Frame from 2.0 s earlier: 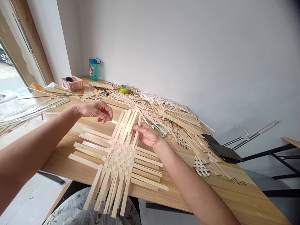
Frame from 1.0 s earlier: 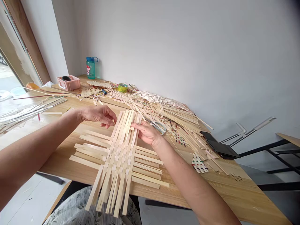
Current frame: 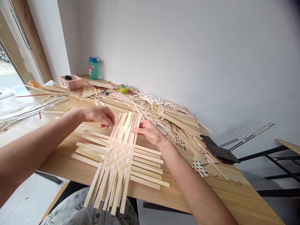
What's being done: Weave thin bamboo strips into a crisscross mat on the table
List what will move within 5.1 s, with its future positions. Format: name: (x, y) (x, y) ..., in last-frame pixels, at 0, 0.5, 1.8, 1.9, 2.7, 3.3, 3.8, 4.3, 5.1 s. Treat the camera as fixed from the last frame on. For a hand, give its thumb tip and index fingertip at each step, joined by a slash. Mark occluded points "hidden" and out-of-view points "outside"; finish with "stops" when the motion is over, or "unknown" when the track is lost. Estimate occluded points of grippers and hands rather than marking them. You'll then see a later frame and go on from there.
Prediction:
woven bamboo mat: (119, 156) (119, 156) (117, 159) (116, 159) (117, 165) (118, 166) (117, 171) (121, 165) (121, 159)
thin bamboo strip: (112, 123) (109, 124) (106, 124) (106, 124) (106, 126) (106, 127) (106, 128) (109, 128) (113, 127)
left hand: (112, 126)/(111, 127) (114, 126)/(113, 127) (112, 126)/(113, 126) (112, 125)/(113, 126) (113, 128)/(115, 128) (114, 131)/(116, 130) (113, 132)/(115, 131) unknown
right hand: (131, 131)/(130, 126) (131, 126)/(130, 125) (133, 127)/(131, 123) (133, 127)/(131, 123) (131, 126)/(131, 130) (130, 129)/(131, 129) (129, 128)/(128, 133) (132, 121)/(130, 126) (134, 118)/(132, 124)

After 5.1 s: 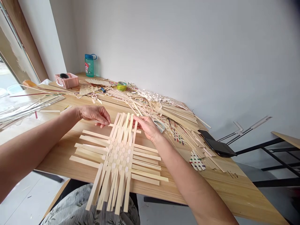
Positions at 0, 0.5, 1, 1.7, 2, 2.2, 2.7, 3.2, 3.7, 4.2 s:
woven bamboo mat: (119, 156) (116, 154) (116, 155) (120, 149) (121, 147) (121, 143) (122, 141) (123, 139) stops
left hand: (109, 125)/(109, 127) (112, 127)/(111, 129) (120, 116)/(119, 116) (124, 118)/(124, 114) (125, 116)/(124, 114) (126, 114)/(124, 112) (128, 117)/(126, 115) (131, 119)/(131, 119) (134, 119)/(133, 121) (135, 115)/(130, 121)
right hand: (132, 115)/(130, 121) (130, 122)/(129, 122) (130, 121)/(128, 122) (129, 116)/(127, 117) (128, 116)/(126, 116) (131, 114)/(129, 113) (132, 112)/(129, 112) (133, 110)/(129, 110) (133, 108)/(127, 108) (133, 103)/(128, 103)

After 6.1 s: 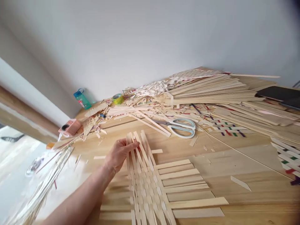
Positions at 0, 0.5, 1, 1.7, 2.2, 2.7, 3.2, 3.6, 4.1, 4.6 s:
woven bamboo mat: (148, 191) (147, 187) (144, 187) (144, 187) (144, 188) (143, 190) (141, 189) (137, 188) (139, 190) (141, 191)
left hand: (142, 140)/(140, 144) (142, 141)/(140, 144) (140, 141)/(139, 146) (141, 141)/(141, 144) (142, 142)/(140, 145) (142, 144)/(142, 145) (136, 140)/(139, 141) (135, 139)/(141, 141) (134, 138)/(135, 139) (120, 150)/(124, 145)

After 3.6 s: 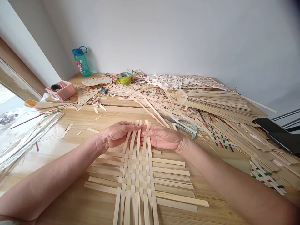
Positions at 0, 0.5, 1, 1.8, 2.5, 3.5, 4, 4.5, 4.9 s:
woven bamboo mat: (137, 174) (138, 175) (139, 176) (142, 176) (143, 179) (142, 181) (143, 176) (141, 177) (141, 179)
thin bamboo strip: (124, 141) (124, 141) (124, 141) (128, 149) (140, 156) stops
left hand: (146, 127)/(147, 130) (143, 125)/(142, 127) (121, 133)/(124, 128) (117, 144)/(117, 148) (124, 153)/(120, 160) (122, 152)/(118, 160) (122, 137)/(118, 150) (121, 152)/(120, 156) (121, 155)/(123, 159)

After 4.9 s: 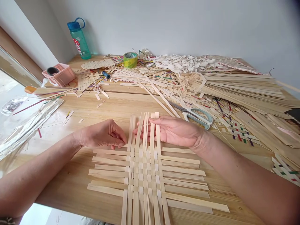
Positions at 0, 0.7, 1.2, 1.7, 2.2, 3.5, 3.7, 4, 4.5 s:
left hand: (123, 145)/(125, 149) (132, 149)/(137, 149) (129, 148)/(137, 146) (130, 148)/(139, 144) (134, 146)/(143, 148) (135, 145)/(142, 148) (135, 144)/(142, 148) (135, 145)/(142, 148) (129, 143)/(130, 146)
right hand: (148, 122)/(140, 125) (147, 123)/(143, 121) (149, 125)/(141, 121) (152, 130)/(158, 133) (165, 146)/(162, 152) (169, 150)/(174, 158) (168, 150)/(177, 159) (159, 155)/(160, 153) (147, 162)/(143, 150)

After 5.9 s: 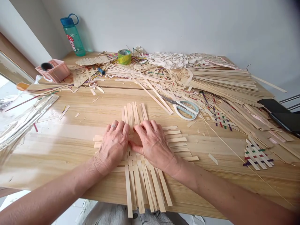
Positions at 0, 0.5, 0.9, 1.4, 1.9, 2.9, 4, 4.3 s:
woven bamboo mat: (139, 149) (138, 148) (135, 146) (133, 148) (133, 149) (133, 149) (131, 146) (131, 148)
left hand: (120, 135)/(126, 137) (123, 133)/(127, 136) (117, 133)/(125, 134) (135, 134)/(139, 134) (135, 135)/(139, 135) (135, 134)/(140, 135) (125, 131)/(132, 128) (125, 133)/(129, 133)
right hand: (129, 141)/(135, 134) (138, 136)/(141, 128) (140, 137)/(151, 130) (147, 137)/(153, 132) (153, 129)/(158, 137) (154, 132)/(160, 140) (142, 146)/(145, 139) (141, 145)/(140, 137)

